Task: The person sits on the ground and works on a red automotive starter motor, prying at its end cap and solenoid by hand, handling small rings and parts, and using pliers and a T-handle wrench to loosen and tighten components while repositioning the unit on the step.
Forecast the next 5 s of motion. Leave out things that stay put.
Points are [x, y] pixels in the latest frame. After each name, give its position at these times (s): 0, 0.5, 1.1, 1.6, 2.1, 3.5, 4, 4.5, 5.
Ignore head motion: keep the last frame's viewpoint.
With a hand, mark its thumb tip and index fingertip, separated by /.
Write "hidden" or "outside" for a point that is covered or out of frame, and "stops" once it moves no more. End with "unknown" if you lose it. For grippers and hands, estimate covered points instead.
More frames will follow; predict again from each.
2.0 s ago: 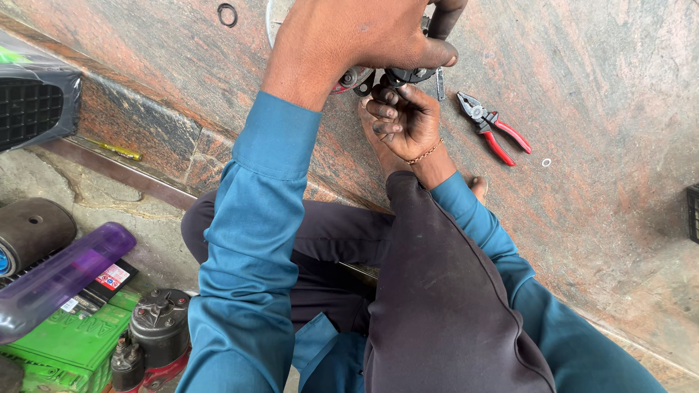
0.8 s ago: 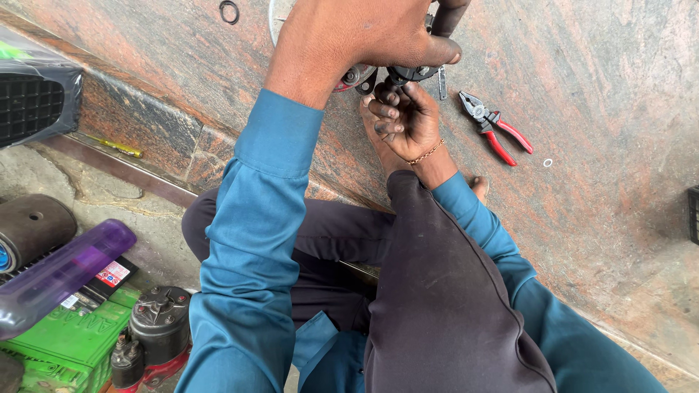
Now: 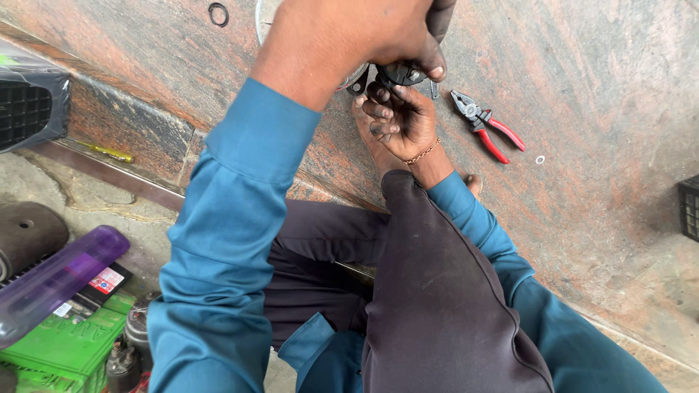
red starter motor with black solenoid: [366, 68] [339, 37] [338, 39] [316, 36] [315, 32] [314, 35] [309, 36] [388, 39] [348, 45]
left hand: [443, 66]/[422, 33] [439, 54]/[417, 22] [439, 58]/[414, 33] [398, 71]/[410, 28] [386, 60]/[392, 41] unknown
right hand: [401, 86]/[388, 97] [402, 86]/[385, 97] [401, 83]/[387, 98] [407, 85]/[398, 95] [404, 85]/[392, 92] [406, 86]/[408, 94] [405, 86]/[407, 94] [410, 82]/[398, 79] [458, 35]/[409, 34]

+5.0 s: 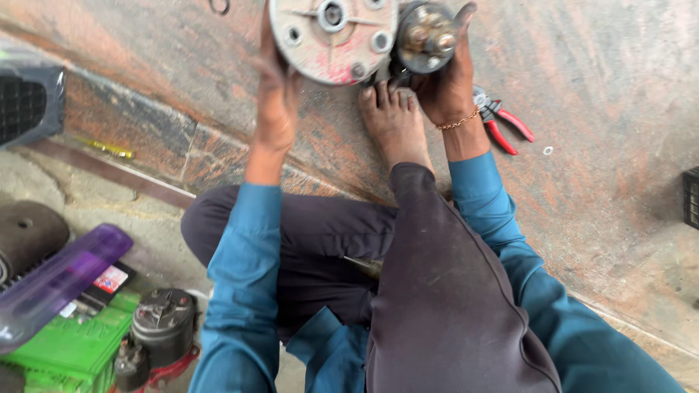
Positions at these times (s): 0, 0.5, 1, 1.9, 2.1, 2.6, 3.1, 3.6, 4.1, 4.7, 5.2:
red starter motor with black solenoid: [355, 33] [293, 65] [266, 110] [303, 110] [294, 94] [283, 74] [294, 55] [310, 55] [307, 42] stops
left hand: [255, 70]/[272, 15] [196, 85]/[184, 53] [198, 98]/[187, 73] [230, 95]/[258, 72] [229, 91]/[256, 72] [227, 99]/[261, 79] [267, 108]/[316, 97] [311, 112]/[272, 58] [300, 103]/[280, 45] [311, 100]/[281, 34] [327, 90]/[280, 46]
right hand: [468, 21]/[416, 21] [352, 131]/[376, 56] [329, 154]/[311, 103] [342, 153]/[353, 105] [328, 138]/[342, 94] [310, 112]/[317, 61] [345, 77]/[323, 27] [354, 82]/[355, 44] [346, 64]/[339, 22] stops

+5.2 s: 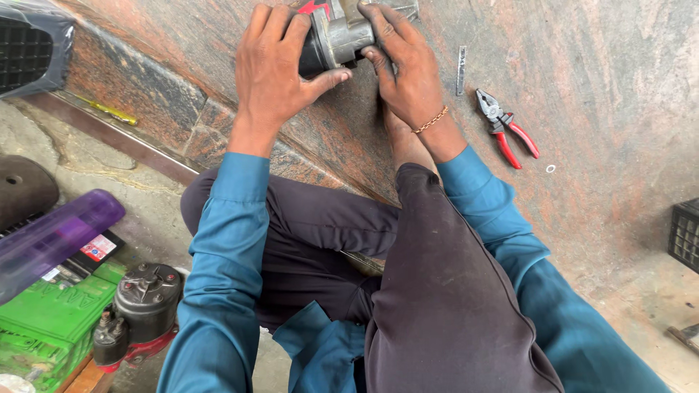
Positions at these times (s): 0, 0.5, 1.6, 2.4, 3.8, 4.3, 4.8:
red starter motor with black solenoid: [330, 27] [332, 28] [316, 19] [334, 23] [360, 44] [330, 29] [320, 22]
small silver bolt: hidden hidden hidden hidden hidden outside [90, 62]
left hand: [345, 81]/[305, 29] [330, 92]/[297, 18] [306, 17]/outside [328, 55]/[277, 4] outside outside [170, 92]/[167, 83]
right hand: [367, 56]/[366, 10] [396, 84]/[401, 66] [380, 71]/[383, 65] [370, 80]/[374, 68] [397, 86]/[393, 6] [370, 50]/outside [369, 38]/outside

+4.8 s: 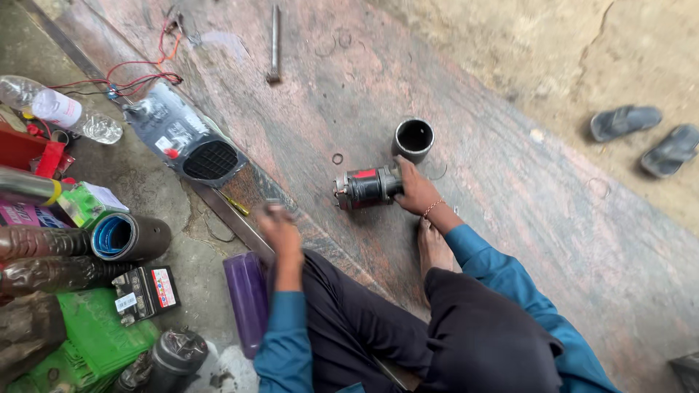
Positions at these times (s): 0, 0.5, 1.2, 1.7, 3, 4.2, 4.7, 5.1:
red starter motor with black solenoid: [368, 187] [376, 199] [380, 216] stops
small silver bolt: [243, 180] [385, 201] [402, 242] [395, 247] hidden hidden [402, 249] [402, 248]
left hand: [274, 203]/[272, 200] [380, 202]/[381, 200] [384, 271]/[378, 218] [376, 261]/[368, 227] [388, 257]/[386, 240] stops
right hand: [395, 198]/[395, 156] [389, 211]/[394, 196] [408, 249]/[409, 240] [401, 253]/[401, 240] [402, 249]/[401, 240] [402, 247]/[404, 243] [408, 250]/[407, 244] [408, 252]/[406, 242]

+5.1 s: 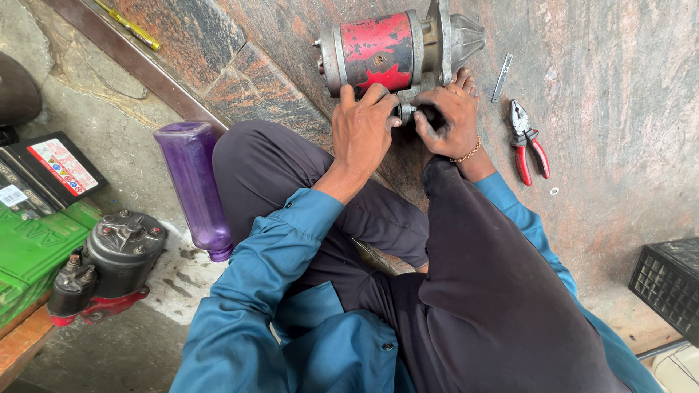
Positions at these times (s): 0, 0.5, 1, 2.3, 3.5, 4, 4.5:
small silver bolt: [411, 109] [409, 109] [408, 109] [406, 108] [423, 119] [425, 116] [427, 114]
left hand: [393, 118]/[395, 100] [393, 119]/[392, 95] [389, 123]/[388, 93] [405, 118]/[406, 99] [427, 126]/[427, 107] stops
right hand: [418, 115]/[419, 101] [412, 113]/[417, 98] [414, 119]/[420, 99] [416, 116]/[422, 98] [431, 114]/[431, 117] [433, 119]/[434, 111] [442, 122]/[439, 114]

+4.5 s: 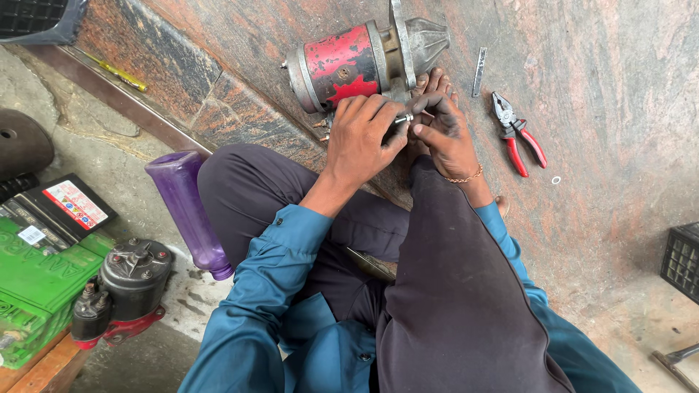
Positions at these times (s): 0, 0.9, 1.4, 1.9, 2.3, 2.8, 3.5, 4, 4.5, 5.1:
red starter motor with black solenoid: [352, 68] [374, 73] stops
purple plastic bottle: [188, 214] [181, 194] [146, 163] [15, 170] [49, 150] hidden hidden hidden hidden hidden
small silver bolt: [403, 119] [403, 128] [426, 97] [490, 116] [566, 138] outside hidden hidden [445, 116] [435, 130]
left hand: [403, 129]/[399, 109] [211, 204]/[177, 193] [172, 200]/[94, 186] [13, 163]/outside [43, 123]/outside unknown
right hand: [420, 125]/[418, 117] [414, 126]/[415, 112] [429, 85]/[429, 83] [426, 104]/[423, 88] [431, 91]/[431, 54] outside [491, 156]/[484, 112] [467, 138]/[462, 111] [454, 167]/[452, 107] [438, 170]/[438, 130]

